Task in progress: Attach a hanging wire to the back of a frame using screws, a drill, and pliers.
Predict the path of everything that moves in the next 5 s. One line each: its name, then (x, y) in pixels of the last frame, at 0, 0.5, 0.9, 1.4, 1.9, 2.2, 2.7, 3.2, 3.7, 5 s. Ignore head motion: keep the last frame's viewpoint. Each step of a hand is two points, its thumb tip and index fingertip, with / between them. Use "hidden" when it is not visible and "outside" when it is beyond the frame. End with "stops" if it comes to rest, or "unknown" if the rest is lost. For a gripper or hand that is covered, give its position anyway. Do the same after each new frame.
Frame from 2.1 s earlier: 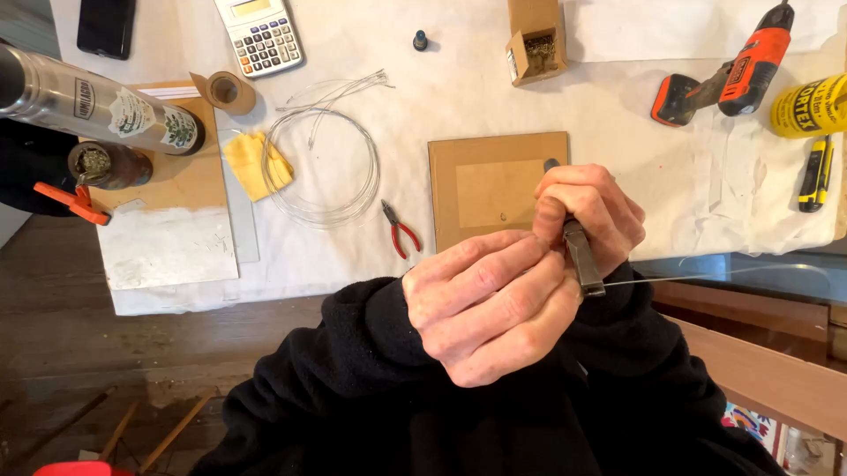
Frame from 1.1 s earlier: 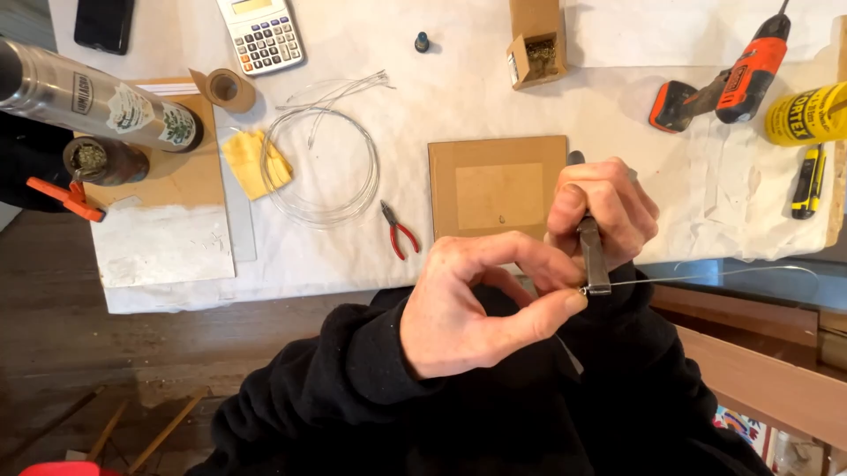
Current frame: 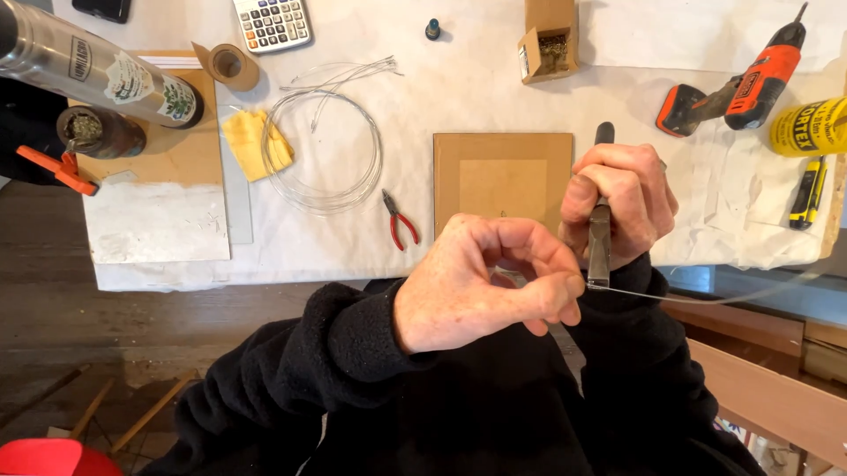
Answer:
large red and black pliers: (601, 222) (594, 221) (596, 222) (600, 223) (600, 225) (604, 221) (600, 224) (602, 223) (558, 217) (631, 210)
short length of silver wire: (701, 301) (700, 313) (704, 314) (709, 304) (712, 289) (718, 289) (715, 307) (712, 309) (604, 241) (584, 211)
left hand: (568, 288)/(569, 292) (566, 275)/(564, 289) (564, 275)/(565, 281) (568, 279)/(569, 280) (575, 289)/(572, 287) (578, 288)/(575, 289) (569, 280)/(570, 292) (568, 276)/(571, 286) (533, 240)/(537, 249) (502, 248)/(512, 233)
right hand: (572, 170)/(584, 175) (566, 171)/(579, 176) (571, 169)/(582, 180) (578, 166)/(589, 181) (570, 156)/(586, 195) (566, 167)/(587, 178) (568, 168)/(586, 186) (573, 161)/(591, 188) (528, 191)/(541, 186) (538, 245)/(537, 236)

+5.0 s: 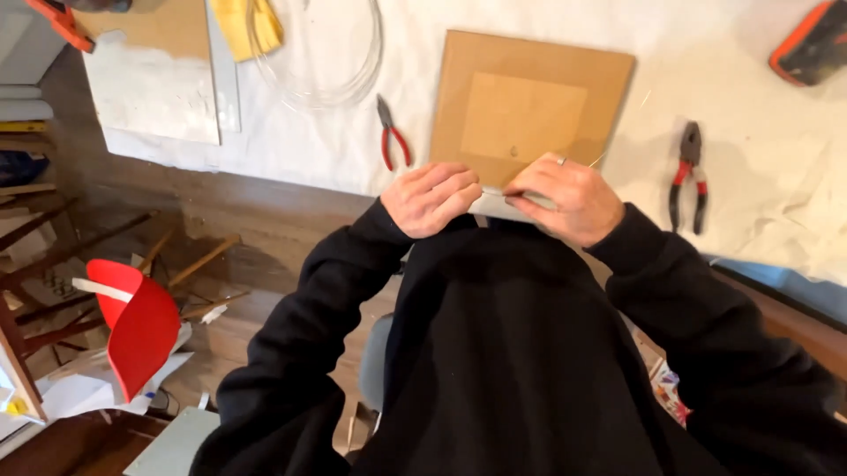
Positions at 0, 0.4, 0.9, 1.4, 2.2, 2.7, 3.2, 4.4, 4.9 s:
short length of silver wire: (582, 172) (571, 127) (553, 149) (549, 153) (545, 159) (505, 176) (515, 181) stops
left hand: (464, 198)/(475, 183) (426, 168)/(419, 160) (436, 164)/(430, 163) stops
right hand: (514, 203)/(513, 192) (468, 167)/(471, 160) (464, 170)/(465, 165) (469, 169)/(466, 166) (470, 168)/(468, 164) (577, 194)/(582, 188) (605, 188)/(605, 187) stops

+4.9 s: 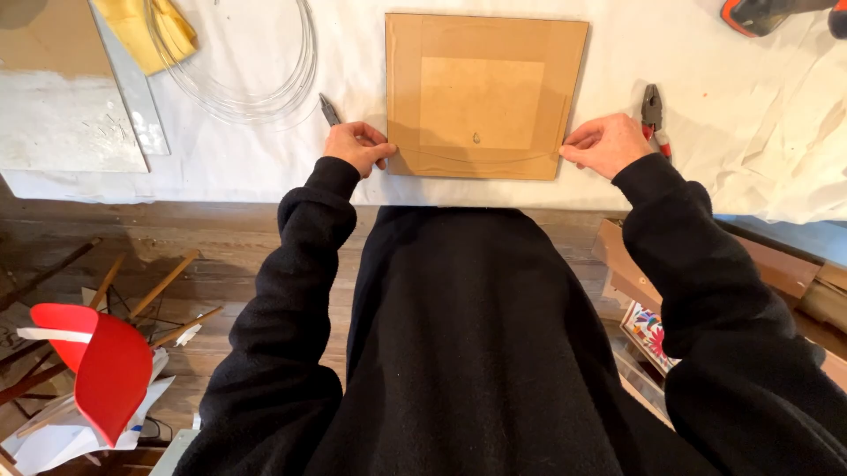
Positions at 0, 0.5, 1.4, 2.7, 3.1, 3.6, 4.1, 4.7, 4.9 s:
small red-handled pliers: (333, 118) (333, 118) (333, 118) (333, 118) (414, 165) (422, 171) (407, 181) (402, 196) (405, 198)
short length of silver wire: (479, 160) (481, 160) (477, 161) hidden (194, 41) (366, 50) (378, 71) (392, 66) (372, 75)
left hand: (392, 147)/(382, 148) (393, 146)/(384, 148) (395, 149)/(385, 150) (214, 225)/(194, 204) (242, 201)/(217, 160) (325, 235)/(316, 159) (322, 248)/(314, 164) (317, 261)/(309, 172) (314, 261)/(307, 162)
right hand: (564, 150)/(569, 147) (567, 150)/(571, 150) (563, 142)/(575, 143) (328, 173)/(353, 131) (407, 190)/(398, 184) (436, 193)/(385, 163) (423, 206)/(374, 177) (414, 213)/(352, 166) (414, 217)/(352, 174)

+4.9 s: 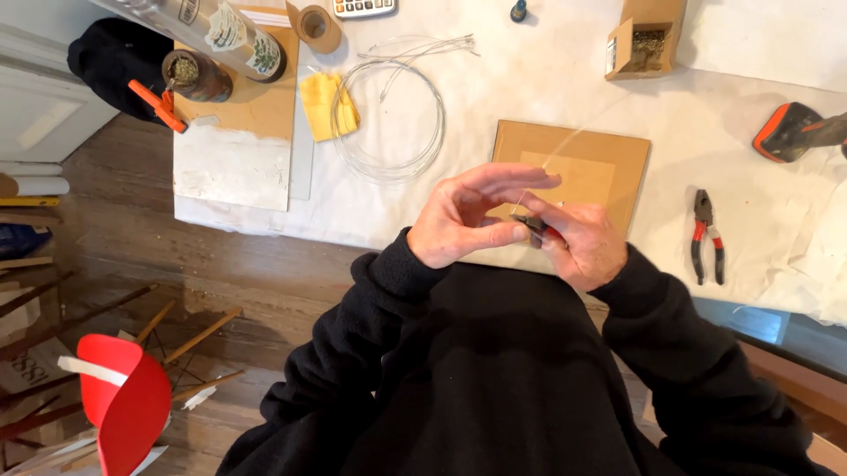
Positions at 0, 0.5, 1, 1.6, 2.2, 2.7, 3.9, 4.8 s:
small red-handled pliers: (539, 227) (544, 216) (555, 227) (557, 232) (553, 226) (550, 217) (556, 254) (558, 239)
short length of silver wire: (572, 135) (594, 174) (590, 174) (598, 210) (607, 208) (606, 211) (676, 248) (623, 222)
left hand: (521, 234)/(538, 171) (567, 236)/(562, 208) (573, 249)/(575, 239) (578, 254)/(581, 253) (575, 241)/(573, 253) (570, 229)/(561, 245) (574, 274)/(566, 292) (577, 259)/(559, 267)
right hand: (550, 238)/(523, 198) (571, 226)/(541, 176) (608, 204)/(599, 164) (618, 203)/(601, 197) (625, 200)/(606, 198) (625, 208)/(609, 189) (674, 132)/(651, 107) (646, 244)/(650, 217)

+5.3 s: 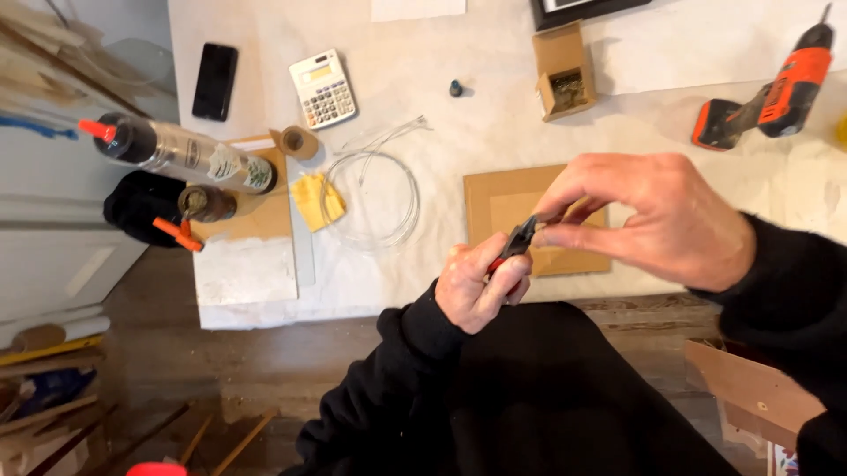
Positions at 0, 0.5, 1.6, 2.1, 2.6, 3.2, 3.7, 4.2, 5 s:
short length of silver wire: (549, 222) (551, 203) (555, 211) (598, 210) (561, 228) (553, 212) (560, 195) (560, 212) (567, 219)
right hand: (551, 240)/(541, 213) (561, 223)/(553, 222) (559, 229)/(563, 204) (569, 252)/(554, 230) (558, 233)/(567, 201) (564, 204)/(556, 208) (584, 221)/(572, 194) (574, 216)/(565, 216) (564, 243)/(575, 202)

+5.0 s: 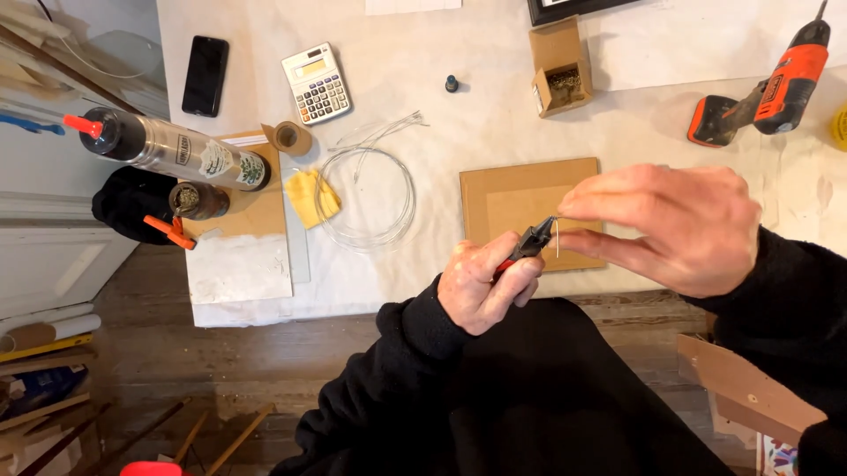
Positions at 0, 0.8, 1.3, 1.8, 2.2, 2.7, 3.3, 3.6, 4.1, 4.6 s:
short length of silver wire: (569, 219) (562, 235) (563, 236) (562, 218) (582, 215) (559, 199) (563, 218) (610, 218) (561, 209) (615, 211)
right hand: (567, 243)/(578, 203) (577, 234)/(571, 217) (601, 233)/(576, 204) (575, 225)/(566, 219) (581, 228)/(597, 185) (592, 216)/(571, 186) (572, 234)/(562, 227) (571, 235)/(569, 207) (569, 229)/(576, 198) (574, 217)/(591, 165)

